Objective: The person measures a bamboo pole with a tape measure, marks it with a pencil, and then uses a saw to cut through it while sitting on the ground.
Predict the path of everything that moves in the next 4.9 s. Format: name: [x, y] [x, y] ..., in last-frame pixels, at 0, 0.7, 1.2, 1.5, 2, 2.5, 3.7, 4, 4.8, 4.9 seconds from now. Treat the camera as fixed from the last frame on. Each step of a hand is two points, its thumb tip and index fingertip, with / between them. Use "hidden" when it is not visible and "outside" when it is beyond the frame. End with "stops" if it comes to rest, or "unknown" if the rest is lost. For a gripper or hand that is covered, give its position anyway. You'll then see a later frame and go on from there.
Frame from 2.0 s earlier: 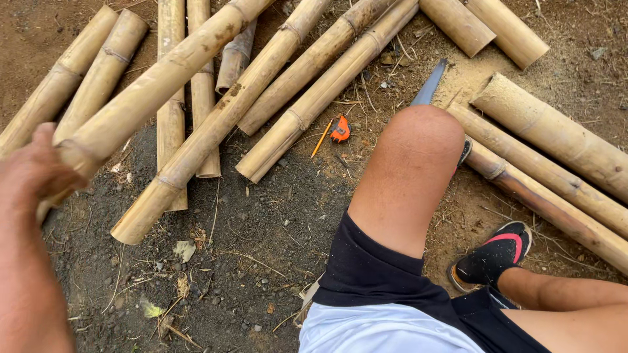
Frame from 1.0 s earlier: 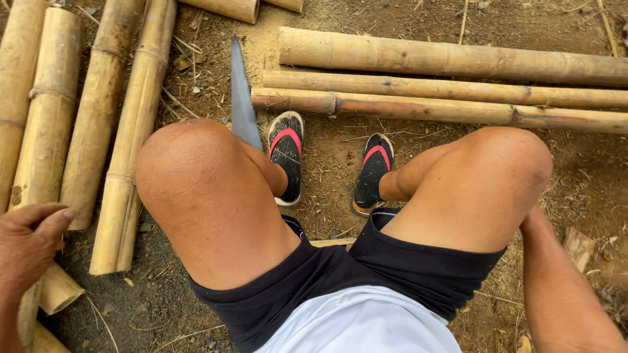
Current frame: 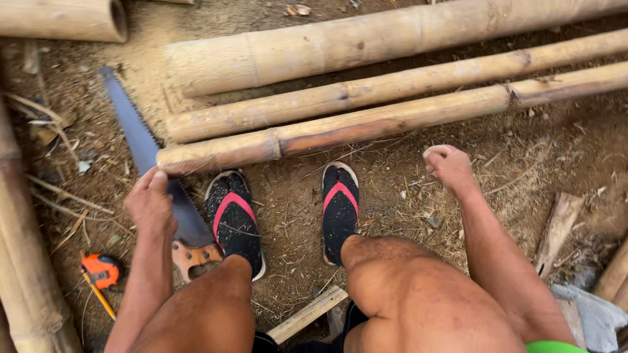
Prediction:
long brown-stained bamboo pole: [442, 108] [343, 161] [293, 141] [314, 106] [293, 90] [294, 95] [314, 120] [212, 123] [236, 118] [238, 120]
left hand: [161, 173]/[160, 166] [147, 211]/[153, 211] outside outside [108, 156]/[76, 91] [177, 131]/[165, 114] [187, 140]/[190, 139] [138, 146]/[144, 144] [118, 174]/[145, 177] [126, 182]/[140, 187]
right hand: [426, 156]/[427, 152] [452, 113]/[431, 105] [434, 130]/[422, 118] [339, 108]/[316, 110] [384, 112]/[386, 102] [373, 104]/[374, 90] [490, 93]/[469, 85] unknown

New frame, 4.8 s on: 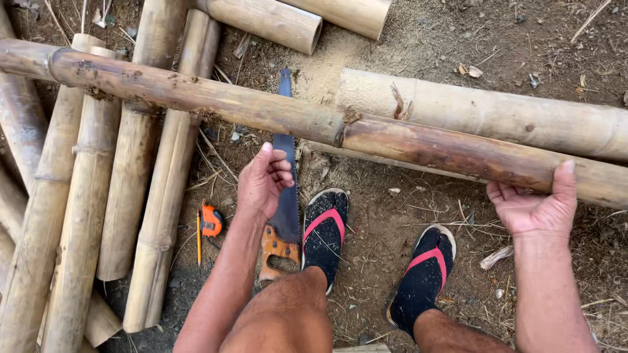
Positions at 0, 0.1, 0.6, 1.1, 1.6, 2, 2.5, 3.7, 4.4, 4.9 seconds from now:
long brown-stained bamboo pole: [383, 137] [378, 138] [421, 154] [354, 124] [348, 94] stops
orange pencil: [199, 237] [199, 237] [199, 237] [199, 237] [199, 237] [186, 239] [164, 237] [245, 258] outside [191, 175]
orange tape measure: [211, 221] [211, 221] [211, 221] [211, 221] [211, 221] [211, 221] [210, 220] [334, 253] outside [474, 174]
left hand: [265, 147]/[281, 157] [265, 154]/[272, 162] [227, 115]/[238, 119] [150, 94]/[170, 107] [186, 244]/[189, 243] [194, 246]/[192, 239] [200, 239]/[183, 231] [301, 292]/[295, 272] outside [223, 163]/[234, 173]
right hand: [565, 165]/[541, 171] [581, 173]/[540, 178] outside outside/[610, 177] [532, 238]/[533, 232] [609, 276]/[613, 257] [498, 303]/[511, 248] [287, 339]/[300, 255] outside [451, 186]/[450, 177]

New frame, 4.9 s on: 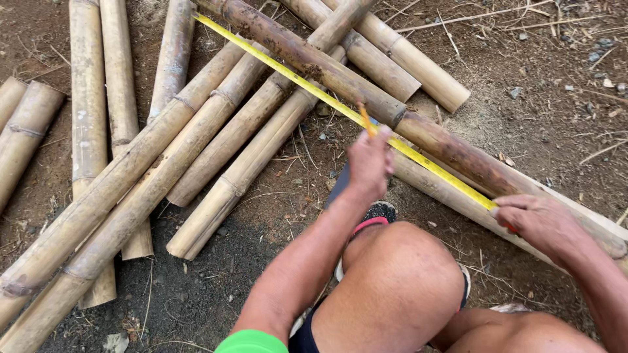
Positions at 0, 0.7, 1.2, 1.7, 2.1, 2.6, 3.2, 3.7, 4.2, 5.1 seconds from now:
orange pencil: [368, 123] [298, 42] [302, 45] [304, 44] [303, 43] [305, 43] [300, 48] [442, 61] [475, 111] [467, 121]
orange tape measure: [510, 221] [563, 240] [560, 235] [559, 235] [560, 226] [555, 231] [550, 225] [542, 216] [523, 213] [523, 214]
left hand: [386, 127]/[382, 138] [311, 47]/[314, 55] [315, 54]/[318, 58] [316, 52]/[319, 58] [315, 52]/[319, 56] [316, 50]/[319, 56] [308, 51]/[310, 58] [436, 57]/[439, 72] [477, 134]/[470, 134] [463, 144]/[458, 143]
right hand: [501, 214]/[497, 213] [547, 246]/[542, 234] [541, 244]/[534, 237] [540, 243]/[532, 237] [544, 240]/[540, 237] [537, 242]/[532, 234] [538, 234]/[534, 227] [529, 211]/[529, 209] [518, 210]/[516, 205] [518, 212]/[519, 209]

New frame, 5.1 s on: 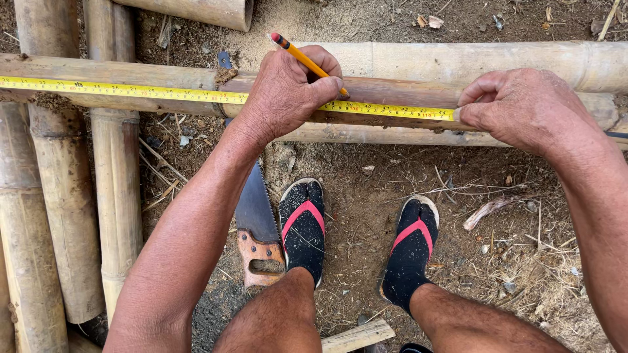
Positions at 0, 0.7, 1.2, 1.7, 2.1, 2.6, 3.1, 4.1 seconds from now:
orange pencil: [310, 65] [307, 65] [308, 62] [311, 66] [183, 124] outside hidden [187, 259]
orange tape measure: [477, 114] [476, 114] [475, 115] [473, 116] [506, 132] outside hidden [185, 284]
left hand: [337, 85]/[332, 83] [336, 81]/[331, 83] [336, 79]/[332, 82] [333, 75]/[332, 84] [198, 126]/[220, 143] outside unknown
right hand: [468, 121]/[469, 107] [467, 122]/[470, 109] [466, 121]/[469, 108] [466, 122]/[468, 108] [483, 135]/[484, 120] outside/[530, 300] unknown

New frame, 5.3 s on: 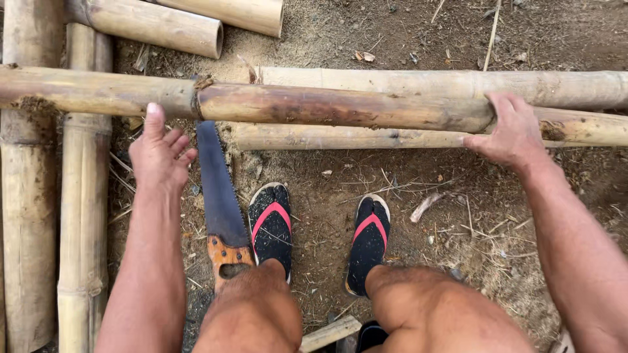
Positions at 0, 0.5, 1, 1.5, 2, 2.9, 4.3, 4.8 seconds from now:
long brown-stained bamboo pole: [319, 105] [315, 108] [258, 88] [256, 87] [249, 97] [247, 100] [235, 96] [233, 96]
handsaw with wooden handle: [223, 201] [223, 201] [223, 201] [228, 204] [231, 206] [110, 244] [219, 159] [222, 169]
left hand: [157, 109]/[167, 122] [176, 90]/[188, 104] [71, 73]/[95, 90] [234, 270]/[225, 265] [234, 268]/[222, 269] outside [225, 260]/[196, 231] [229, 266]/[199, 237]
right hand: [462, 139]/[487, 95] [452, 138]/[453, 98] [395, 123]/[396, 85] [401, 114]/[404, 69] [380, 150]/[371, 111] [292, 183]/[280, 166] [249, 85]/[265, 76] [245, 85]/[265, 83]

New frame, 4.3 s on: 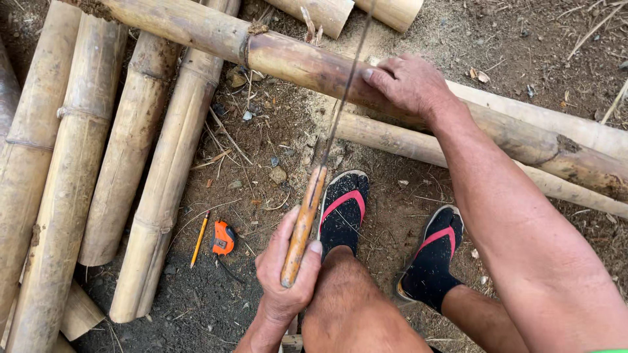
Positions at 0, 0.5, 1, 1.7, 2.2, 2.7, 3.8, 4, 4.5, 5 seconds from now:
long brown-stained bamboo pole: [348, 80] [344, 80] [342, 78] [343, 73] [332, 72] [344, 82] [341, 87] [340, 81] [340, 81] [338, 88]
handsaw with wooden handle: [330, 142] [328, 153] [324, 171] [334, 135] [324, 100] [333, 145] [340, 139] [329, 168] [331, 174] [333, 135]
left hand: [314, 242]/[294, 207] [314, 249]/[295, 214] [307, 262]/[289, 228] [317, 218]/[304, 182] [311, 195]/[292, 150] [315, 246]/[298, 206] [326, 231]/[311, 193] [311, 264]/[296, 228] [312, 267]/[296, 233] [320, 220]/[306, 185]
right hand: [367, 74]/[379, 68] [362, 72]/[375, 74] [362, 70]/[374, 71] [361, 59]/[376, 62] [376, 122]/[394, 63] [397, 129]/[408, 88] [400, 128]/[410, 96] [394, 130]/[405, 100] [394, 127]/[405, 94] [392, 128]/[406, 92]

